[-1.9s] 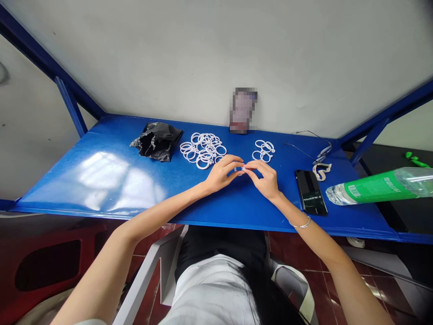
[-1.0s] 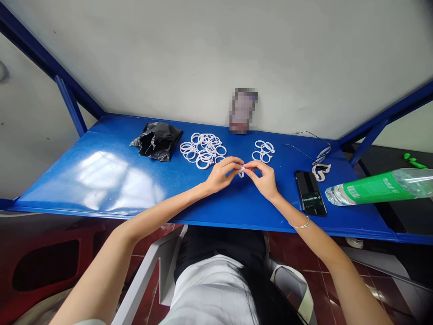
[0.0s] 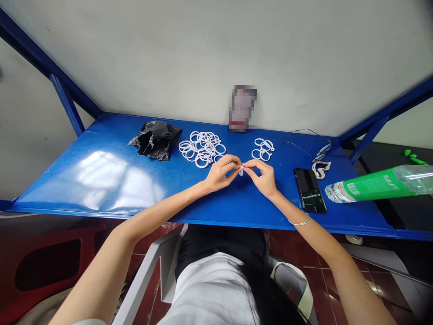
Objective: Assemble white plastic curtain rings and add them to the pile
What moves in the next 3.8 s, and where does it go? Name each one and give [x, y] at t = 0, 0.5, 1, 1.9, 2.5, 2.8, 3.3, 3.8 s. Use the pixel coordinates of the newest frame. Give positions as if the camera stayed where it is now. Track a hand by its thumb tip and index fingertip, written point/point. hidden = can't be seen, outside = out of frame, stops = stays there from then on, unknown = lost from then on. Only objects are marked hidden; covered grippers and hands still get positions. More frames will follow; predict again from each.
left hand: [241, 170]/[240, 171] [240, 169]/[240, 170] [240, 169]/[239, 170] [240, 168]/[239, 170] [241, 168]/[241, 163] [242, 169]/[241, 166] [246, 175]/[247, 157] [245, 176]/[248, 162]

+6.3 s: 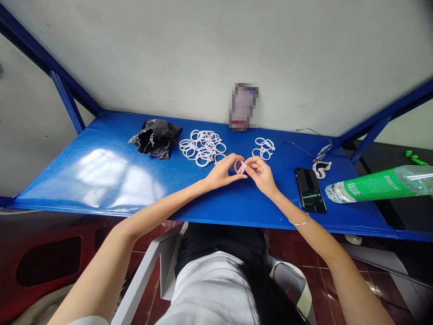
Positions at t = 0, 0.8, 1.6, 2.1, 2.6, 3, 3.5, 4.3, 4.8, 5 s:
left hand: [248, 178]/[245, 163] [245, 169]/[242, 179] [243, 171]/[241, 180] [244, 173]/[240, 181] [244, 173]/[239, 181] [244, 172]/[238, 180] [244, 172]/[238, 180] [244, 167]/[240, 176] [245, 170]/[239, 179] [245, 171]/[239, 179]
right hand: [245, 166]/[245, 165] [245, 169]/[246, 170] [242, 171]/[240, 179] [242, 173]/[241, 180] [242, 173]/[243, 180] stops

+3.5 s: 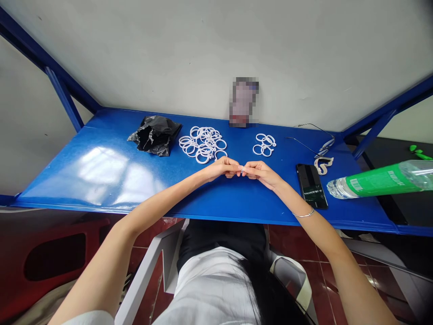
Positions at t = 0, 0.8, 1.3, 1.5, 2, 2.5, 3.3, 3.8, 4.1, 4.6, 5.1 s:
left hand: [244, 168]/[239, 176] [244, 163]/[240, 173] [245, 166]/[240, 175] [245, 167]/[240, 176] [244, 164]/[240, 172] [244, 165]/[243, 167] [245, 162]/[246, 164] [245, 163]/[245, 164] [245, 164]/[246, 163] [246, 165]/[245, 166] [244, 166]/[242, 168]
right hand: [243, 169]/[244, 175] [242, 166]/[244, 171] [242, 168]/[245, 173] [242, 168]/[245, 174] [241, 166]/[243, 169] [242, 166]/[245, 165] stops

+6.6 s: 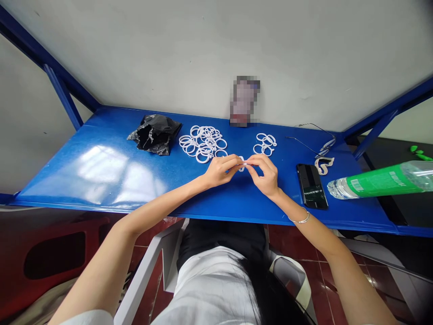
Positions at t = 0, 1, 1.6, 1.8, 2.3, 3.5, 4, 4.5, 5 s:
white plastic curtain ring: [241, 163] [242, 166] [245, 163] [244, 162] [240, 172] [242, 160] [246, 158] [243, 158] [242, 158]
left hand: [242, 166]/[243, 166] [242, 165]/[241, 168] [250, 172]/[248, 155] [250, 171]/[246, 156] [245, 166]/[240, 179] [243, 162]/[244, 162] [243, 161]/[241, 153] [243, 159]/[243, 159] [243, 159]/[243, 162]
right hand: [247, 166]/[244, 164] [248, 165]/[246, 167] [252, 161]/[251, 161] [249, 161]/[248, 158] [246, 163]/[241, 164] [245, 164]/[241, 158] [248, 154]/[244, 160] [248, 157]/[246, 161] [250, 156]/[252, 172]

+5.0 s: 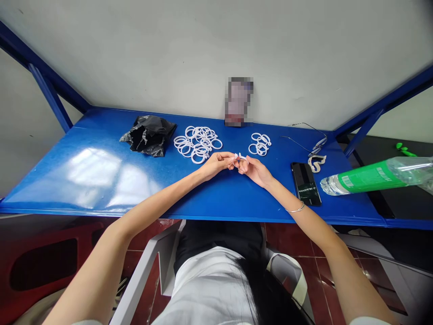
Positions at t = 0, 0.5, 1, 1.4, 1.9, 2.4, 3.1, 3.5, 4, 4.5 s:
white plastic curtain ring: [237, 158] [239, 164] [238, 167] [237, 167] [237, 168] [237, 168] [239, 159] stops
left hand: [238, 159]/[239, 161] [237, 162]/[237, 167] [239, 166]/[236, 174] [239, 167]/[233, 174] [239, 168]/[232, 175] [241, 167]/[231, 173] [240, 160]/[233, 162] [237, 162]/[233, 163] stops
right hand: [245, 155]/[247, 171] [241, 162]/[245, 177] [239, 166]/[241, 173] [239, 167]/[242, 173] [239, 167]/[242, 175] [239, 167]/[244, 175] [239, 161]/[239, 168] [238, 165]/[235, 166] [237, 166]/[234, 152] [237, 166]/[234, 153]

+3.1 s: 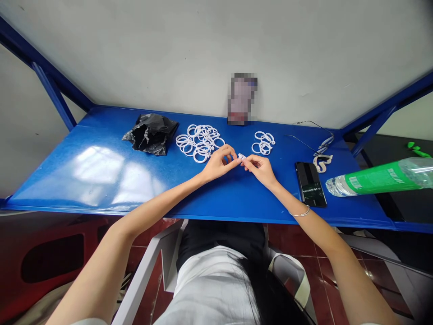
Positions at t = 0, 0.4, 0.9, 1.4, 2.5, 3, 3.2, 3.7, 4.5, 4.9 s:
left hand: [243, 159]/[236, 161] [240, 162]/[236, 162] [240, 161]/[233, 165] [237, 162]/[233, 164] [241, 158]/[239, 162] [240, 157]/[241, 166] [241, 158]/[241, 164] [241, 162]/[239, 161] [246, 168]/[244, 163] [244, 165]/[241, 165]
right hand: [243, 160]/[242, 167] [241, 164]/[238, 166] [240, 165]/[237, 152] [240, 165]/[237, 152] [236, 170]/[237, 159] [244, 160]/[242, 156] [246, 158]/[244, 157] [242, 164]/[242, 161] stops

